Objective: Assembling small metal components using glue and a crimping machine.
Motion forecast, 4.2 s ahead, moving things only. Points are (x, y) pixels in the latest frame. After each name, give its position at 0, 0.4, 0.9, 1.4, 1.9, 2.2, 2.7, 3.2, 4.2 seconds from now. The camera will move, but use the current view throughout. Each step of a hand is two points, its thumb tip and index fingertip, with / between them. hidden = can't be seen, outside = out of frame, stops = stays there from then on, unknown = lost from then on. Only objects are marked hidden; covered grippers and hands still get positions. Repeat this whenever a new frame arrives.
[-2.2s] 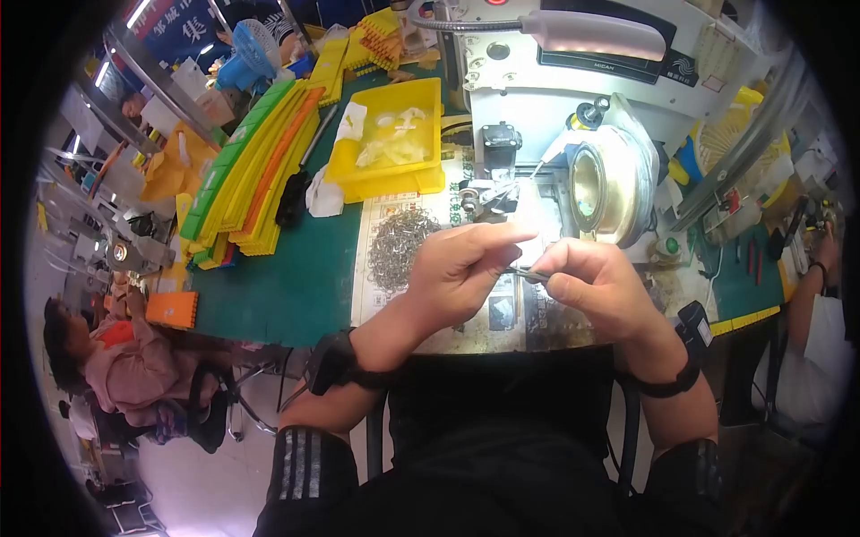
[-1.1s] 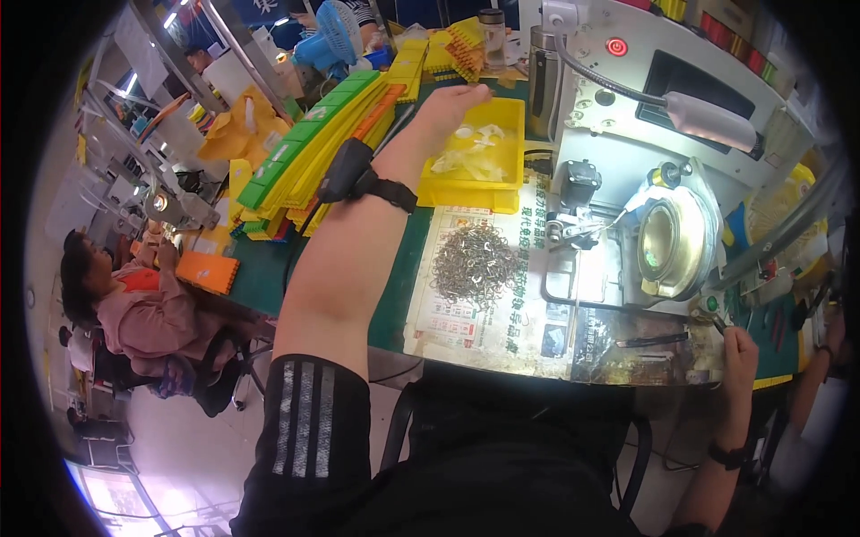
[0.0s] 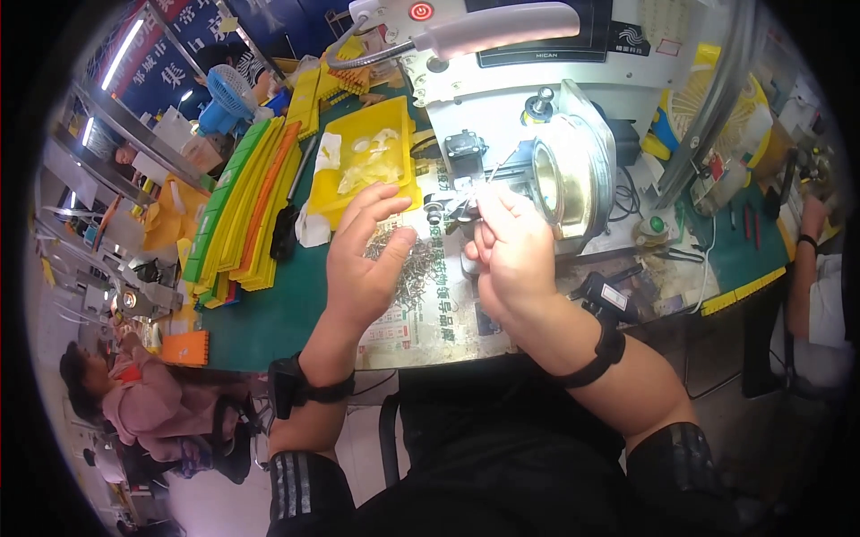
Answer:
thin wooden-handled pick tool: hidden hidden hidden (602, 299) hidden hidden hidden hidden (567, 277)
left hand: (409, 233)/(404, 205) (435, 256)/(438, 245) (479, 239)/(480, 243) (494, 356)/(510, 347) (466, 172)/(471, 165) (485, 188)/(489, 192) (475, 260)/(486, 253) (480, 269)/(490, 254) (467, 263)/(470, 256)
right hand: (481, 188)/(476, 188) (499, 241)/(501, 262) (504, 248)/(492, 260) (507, 322)/(502, 318) (488, 200)/(495, 218) (486, 187)/(487, 195) (526, 282)/(519, 282) (517, 300)/(496, 278) (559, 274)/(553, 268)

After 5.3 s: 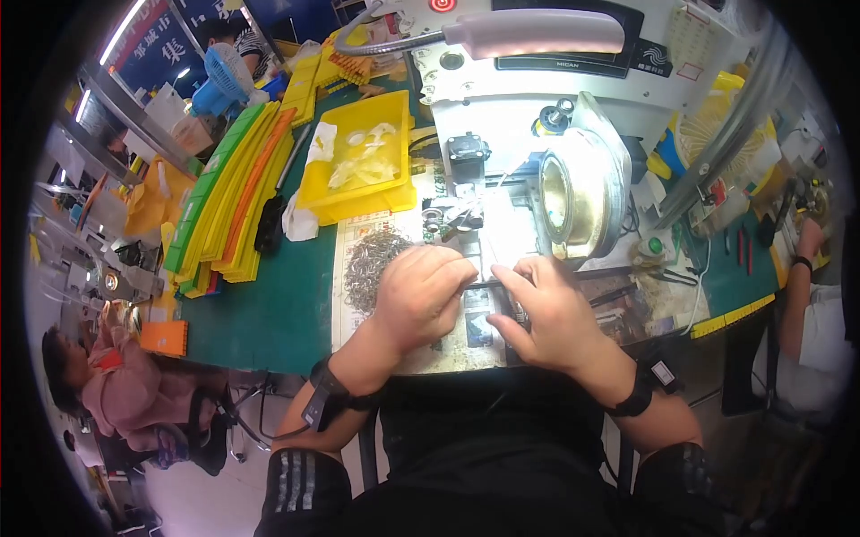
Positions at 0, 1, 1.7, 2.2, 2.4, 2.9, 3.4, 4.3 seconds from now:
left hand: (464, 279)/(471, 272) (457, 286)/(462, 283) (422, 255)/(424, 252) (421, 247)/(421, 224) (416, 245)/(414, 220) (409, 239)/(411, 226) (406, 238)/(410, 226) (389, 236)/(391, 233)
right hand: (501, 309)/(501, 271) (635, 269)/(657, 232) (653, 278)/(661, 257) (489, 367)/(498, 312) (488, 367)/(499, 309) (491, 376)/(501, 324) (501, 372)/(513, 325) (688, 261)/(688, 261)

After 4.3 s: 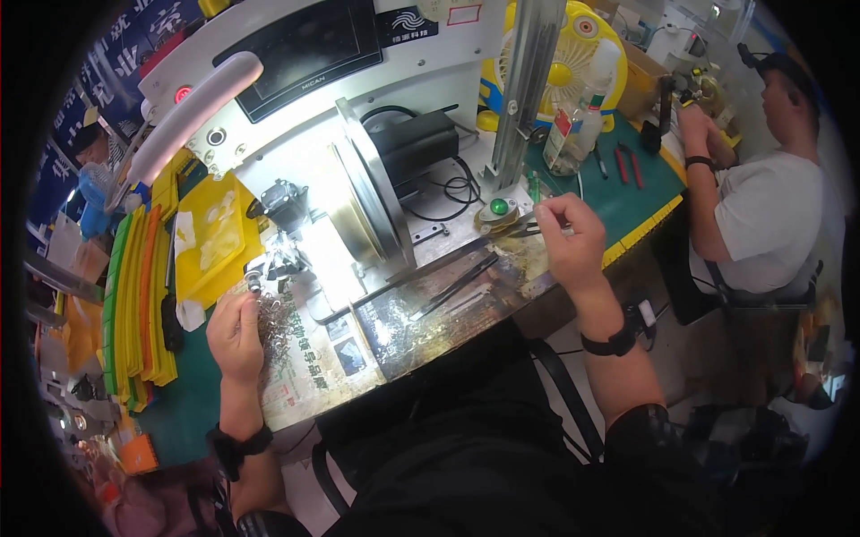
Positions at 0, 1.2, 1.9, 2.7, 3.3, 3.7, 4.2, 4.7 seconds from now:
black thread snips: (460, 283) (460, 283) (460, 283) (450, 293) (364, 322) (307, 263) (309, 247) (430, 306)
left hand: (250, 301)/(252, 296) (252, 301)/(256, 296) (273, 297)/(271, 296) (249, 285)/(260, 253) (230, 258)/(240, 261) (261, 305)/(269, 303) (263, 337)/(269, 343) (199, 207)/(195, 212)
right hand: (547, 206)/(549, 206) (539, 193)/(552, 188) (567, 174)/(572, 170) (474, 286)/(466, 272) (372, 328)/(370, 333) (314, 269)/(310, 300) (311, 258)/(310, 292) (429, 316)/(419, 293)

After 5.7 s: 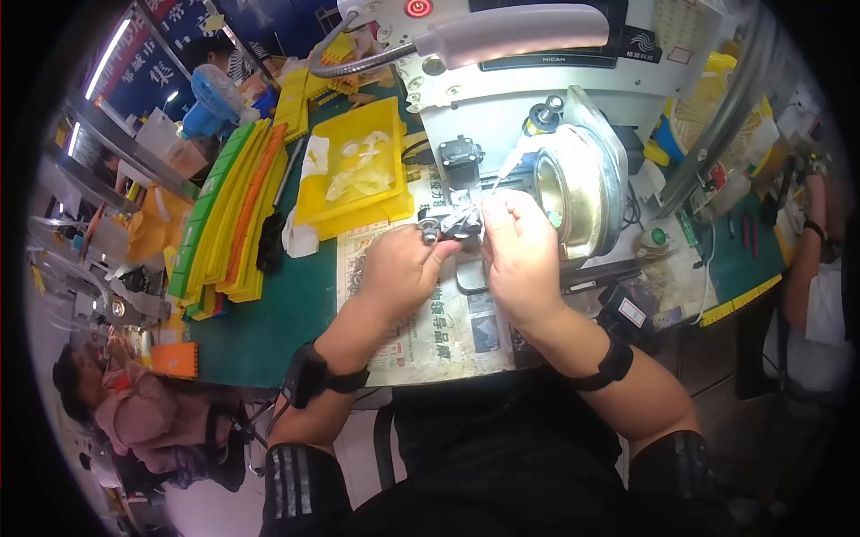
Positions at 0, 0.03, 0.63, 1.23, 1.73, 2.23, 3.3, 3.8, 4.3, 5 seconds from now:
white glue bottle with green nozzle: hidden hidden hidden (749, 190) (749, 190) (748, 126) (575, 260) (572, 261) (571, 257) (579, 260)
left hand: (456, 247)/(439, 252) (455, 247)/(439, 251) (472, 289)/(474, 280) (478, 293)/(478, 292) (478, 289)/(479, 286) (471, 289)/(464, 287) (502, 292)/(495, 283) (504, 291)/(495, 284) unknown
right hand: (488, 205)/(479, 210) (487, 206)/(479, 212) (511, 289)/(506, 294) (517, 297)/(517, 282) (525, 311)/(528, 286) (734, 124)/(743, 136) (595, 279)/(611, 237) stops

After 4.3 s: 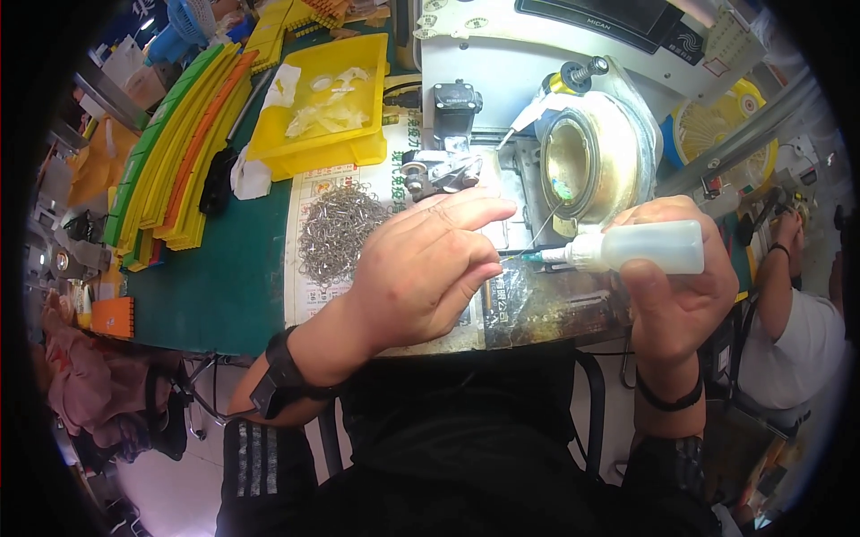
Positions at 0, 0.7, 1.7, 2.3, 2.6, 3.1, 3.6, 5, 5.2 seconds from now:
white glue bottle with green nozzle: (634, 248) (638, 253) (433, 291) (377, 238) (373, 229) (388, 231) (380, 232) (370, 227) (370, 227)
green lighter: (683, 232) (683, 232) (683, 232) (665, 226) (672, 228) (535, 171) (382, 84) (378, 79) (375, 79)
right hand: (617, 268)/(637, 226) (616, 272)/(638, 229) (445, 293)/(432, 276) (668, 223)/(672, 222) (676, 243)/(681, 236) (539, 221)/(525, 171) (390, 111)/(391, 91) (387, 107)/(402, 86) (388, 111)/(402, 88)

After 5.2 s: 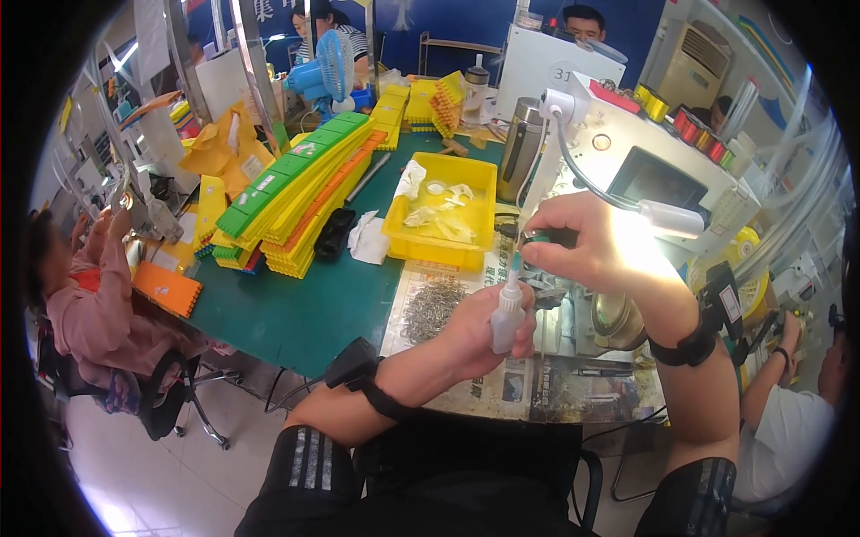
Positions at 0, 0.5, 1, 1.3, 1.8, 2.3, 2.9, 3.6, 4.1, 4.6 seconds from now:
white glue bottle with green nozzle: (507, 315) (507, 315) (514, 315) (506, 316) (510, 326) (516, 366) (535, 382) (675, 375) (648, 356) (646, 352)
green lighter: (542, 239) (545, 241) (561, 252) (557, 252) (664, 380) (683, 358) (692, 357) hidden hidden hidden
left hand: (519, 287)/(523, 305) (520, 285)/(523, 306) (522, 286)/(525, 303) (518, 285)/(521, 302) (520, 297)/(519, 311) (521, 320)/(522, 323) (524, 342)/(523, 342) (557, 357)/(558, 351) stops
right hand: (532, 253)/(536, 237) (533, 257)/(537, 241) (555, 279)/(562, 248) (547, 279)/(557, 248) (661, 397)/(657, 375) (690, 350)/(696, 346) (516, 391)/(539, 370) (675, 395)/(680, 361) (638, 367)/(652, 342) (639, 361)/(650, 337)

